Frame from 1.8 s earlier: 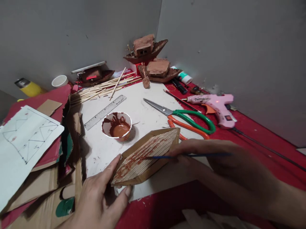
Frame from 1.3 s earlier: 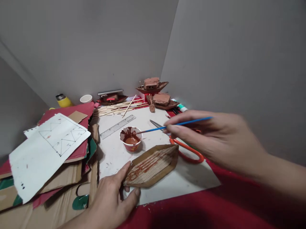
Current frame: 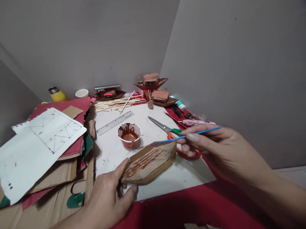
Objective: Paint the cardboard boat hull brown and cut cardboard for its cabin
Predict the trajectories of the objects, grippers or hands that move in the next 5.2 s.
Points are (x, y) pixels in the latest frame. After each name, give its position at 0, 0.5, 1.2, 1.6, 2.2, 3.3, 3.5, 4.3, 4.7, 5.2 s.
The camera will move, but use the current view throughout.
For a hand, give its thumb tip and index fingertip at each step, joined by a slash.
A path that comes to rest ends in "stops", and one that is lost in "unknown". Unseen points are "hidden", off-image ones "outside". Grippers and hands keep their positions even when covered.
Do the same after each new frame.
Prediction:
blue paintbrush: (184, 137) (167, 160) (180, 158) (173, 172) (175, 174) (180, 174) (188, 168) (189, 165) (175, 176) (188, 169)
right hand: (183, 134)/(179, 137) (167, 157)/(166, 160) (177, 160)/(174, 161) (173, 178)/(165, 172) (178, 180)/(169, 171) (186, 181)/(174, 170) (186, 172)/(176, 165) (185, 167)/(178, 165) (182, 181)/(173, 173) (188, 172)/(179, 165)

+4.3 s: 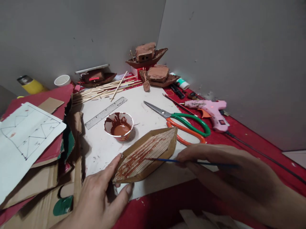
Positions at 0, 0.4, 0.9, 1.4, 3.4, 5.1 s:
blue paintbrush: (191, 163) (172, 177) (189, 167) (186, 166) (165, 121) (178, 156)
right hand: (185, 165)/(176, 164) (182, 182)/(171, 175) (189, 170)/(178, 164) (186, 168)/(177, 165) (146, 124)/(139, 128) (174, 153)/(173, 160)

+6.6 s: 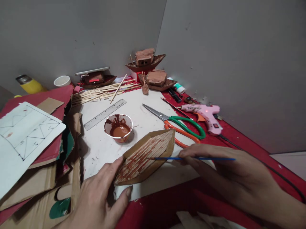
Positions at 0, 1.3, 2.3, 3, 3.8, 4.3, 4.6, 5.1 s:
cardboard boat hull: (145, 157) (149, 160) (147, 163) (149, 177) (146, 167) (140, 172) stops
blue paintbrush: (190, 159) (193, 160) (179, 163) (196, 146) (242, 158) (216, 150) (193, 174) (180, 154)
left hand: (124, 187)/(122, 159) (124, 193)/(137, 167) (119, 185)/(135, 172) (122, 185)/(138, 170) (154, 184)/(152, 188) (113, 178)/(112, 168) (120, 176)/(120, 165) (118, 175)/(126, 166)
right hand: (188, 159)/(182, 161) (188, 156)/(183, 160) (182, 163)/(173, 164) (198, 144)/(189, 150) (252, 156)/(232, 163) (213, 150)/(203, 151) (193, 172)/(183, 175) (180, 157)/(172, 158)

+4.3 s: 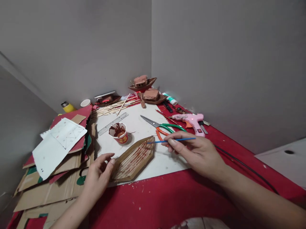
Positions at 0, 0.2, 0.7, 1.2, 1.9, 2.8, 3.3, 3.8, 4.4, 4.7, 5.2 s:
blue paintbrush: (171, 141) (155, 154) (152, 145) (140, 136) (123, 124) (162, 139) (160, 143) (151, 151) (147, 162) (154, 149) (156, 153)
left hand: (114, 160)/(115, 157) (119, 161)/(121, 157) (118, 160)/(125, 157) (120, 163)/(125, 159) (120, 164)/(125, 158) (121, 164)/(125, 157) (121, 164)/(125, 157) (121, 166)/(125, 158) (121, 165)/(126, 156) (121, 166)/(125, 156) (124, 184)/(121, 152)
right hand: (168, 141)/(164, 142) (155, 153)/(150, 155) (154, 148)/(147, 147) unknown

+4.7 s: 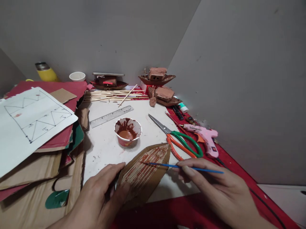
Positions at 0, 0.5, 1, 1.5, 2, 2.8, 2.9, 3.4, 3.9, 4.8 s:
blue paintbrush: (182, 167) (185, 174) (172, 183) (188, 169) (187, 164) (178, 175) (183, 169) (184, 177) (187, 177) (178, 184)
left hand: (125, 183)/(130, 166) (123, 207)/(130, 163) (123, 200)/(130, 161) (126, 203)/(131, 163) (130, 202)/(132, 166) (128, 202)/(131, 167) (128, 201)/(131, 166) stops
right hand: (183, 167)/(177, 170) (183, 175)/(177, 176) (176, 186)/(168, 183) (186, 170)/(179, 172) (186, 165)/(178, 167) (179, 174)/(171, 175) (183, 168)/(176, 170) (187, 180)/(178, 175) (190, 180)/(179, 173) (182, 188)/(172, 181)

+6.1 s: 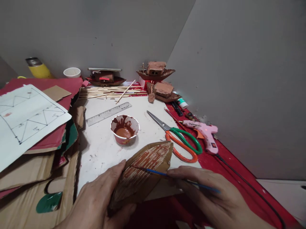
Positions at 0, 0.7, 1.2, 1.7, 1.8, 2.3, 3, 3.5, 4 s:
blue paintbrush: (175, 178) (182, 176) (184, 184) (201, 168) (206, 167) (201, 170) stops
right hand: (179, 182)/(168, 176) (185, 178)/(174, 173) (189, 187)/(176, 183) (198, 169)/(189, 166) (200, 166)/(192, 163) (197, 174)/(187, 168) stops

